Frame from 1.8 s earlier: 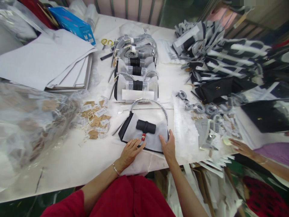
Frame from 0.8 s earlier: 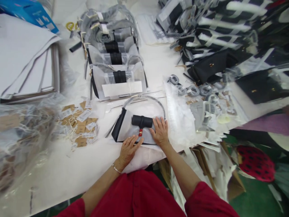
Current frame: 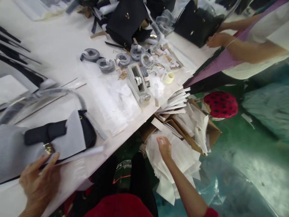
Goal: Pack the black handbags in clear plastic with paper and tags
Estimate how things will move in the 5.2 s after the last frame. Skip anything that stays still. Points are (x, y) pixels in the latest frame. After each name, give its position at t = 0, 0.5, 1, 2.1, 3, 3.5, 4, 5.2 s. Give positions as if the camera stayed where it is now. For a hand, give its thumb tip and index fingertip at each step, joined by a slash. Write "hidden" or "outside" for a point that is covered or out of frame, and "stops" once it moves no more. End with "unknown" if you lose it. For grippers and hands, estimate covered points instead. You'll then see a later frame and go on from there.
white cardboard strip: (159, 125) (159, 123) (157, 128) (17, 167) (32, 160) (46, 154) (45, 155) (47, 154)
clear plastic strip: (80, 171) (80, 171) hidden hidden hidden (79, 109) (80, 110) (53, 119)
right hand: (158, 138)/(157, 139) (160, 126)/(161, 125) (149, 137)/(156, 115) (38, 169)/(36, 152) (53, 156)/(53, 153) (55, 115)/(64, 111) (57, 114)/(67, 109) (6, 127)/(28, 121)

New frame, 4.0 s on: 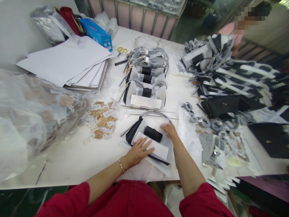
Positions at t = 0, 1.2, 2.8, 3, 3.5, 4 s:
clear plastic strip: (163, 128) (166, 132) (157, 141) stops
right hand: (160, 125)/(162, 125) (166, 130)/(165, 129) (152, 156)/(151, 158) (150, 157)/(150, 159) (150, 156)/(151, 156) (155, 152)/(153, 155)

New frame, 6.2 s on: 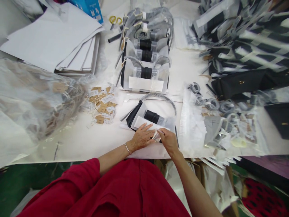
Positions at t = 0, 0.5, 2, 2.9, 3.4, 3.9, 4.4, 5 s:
left hand: (155, 141)/(154, 136) (155, 134)/(156, 133) (155, 134)/(160, 132) (155, 135)/(159, 132) (155, 135)/(158, 133) (154, 135)/(159, 133) (154, 136)/(158, 133) (148, 135)/(150, 134)
right hand: (158, 131)/(158, 132) (160, 125)/(161, 128) (227, 144)/(221, 143) (215, 154)/(219, 159) (161, 127)/(163, 127) (159, 115)/(160, 108) (150, 112)/(150, 106) (152, 127)/(150, 124)

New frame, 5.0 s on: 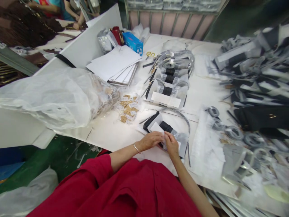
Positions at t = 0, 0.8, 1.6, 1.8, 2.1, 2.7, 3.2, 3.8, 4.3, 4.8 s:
left hand: (160, 141)/(163, 141) (143, 134)/(143, 130) (149, 133)/(149, 129) (145, 132)/(147, 126) (153, 140)/(159, 133) (152, 139)/(157, 135) (152, 137)/(156, 138) (146, 140)/(154, 139) (148, 137)/(155, 138) (148, 139)/(155, 135)
right hand: (165, 136)/(164, 134) (150, 135)/(157, 127) (156, 139)/(154, 130) (156, 140)/(153, 131) (154, 139)/(154, 131) (168, 149)/(178, 137) (165, 146)/(173, 136) (160, 144)/(158, 134) (157, 146)/(159, 144) (162, 139)/(160, 139)

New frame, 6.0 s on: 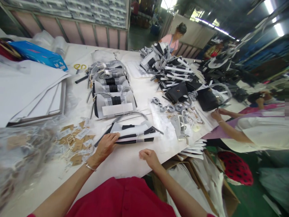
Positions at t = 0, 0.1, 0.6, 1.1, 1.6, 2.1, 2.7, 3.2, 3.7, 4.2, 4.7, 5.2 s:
black handbag with tissue wrap: (131, 132) (132, 132) (131, 130) (129, 128) (128, 128) (135, 135) (134, 143) stops
white cardboard strip: (132, 131) (132, 130) (132, 127) (133, 128) (134, 130) (135, 132) (135, 147) (134, 146) (133, 146) (139, 146) stops
clear plastic strip: (140, 136) (139, 134) (136, 131) (132, 128) (132, 129) (144, 137) (146, 146) stops
clear plastic strip: hidden hidden (161, 136) (158, 140) (157, 144) (123, 170) (126, 145) (129, 129) (125, 127) (125, 141) (125, 149) (133, 125)
white foam roll: (133, 139) (134, 137) (133, 131) (130, 128) (130, 129) (141, 139) hidden hidden hidden hidden hidden hidden
left hand: (115, 141)/(121, 135) (115, 140)/(119, 134) (115, 139)/(117, 132) (113, 139)/(113, 133) (113, 140)/(112, 134) (120, 143)/(122, 138) (122, 152)/(125, 151) (122, 153)/(125, 151) (123, 152)/(126, 150) stops
right hand: (141, 151)/(141, 153) (152, 147)/(152, 150) (160, 138)/(163, 141) (159, 138)/(160, 143) (158, 140)/(158, 141) (127, 175)/(128, 174) unknown

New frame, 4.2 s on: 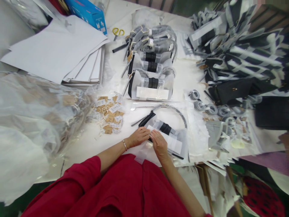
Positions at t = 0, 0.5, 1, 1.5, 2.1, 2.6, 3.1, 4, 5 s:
clear plastic strip: (153, 130) (151, 137) (165, 116) (154, 125) (151, 138) (153, 137) stops
right hand: (152, 137)/(149, 133) (155, 136)/(152, 134) (178, 104)/(176, 107) (161, 123)/(160, 122) (152, 143)/(149, 141) (150, 158)/(145, 152) (152, 151)/(146, 150) (150, 154)/(145, 152) (147, 156)/(141, 153)

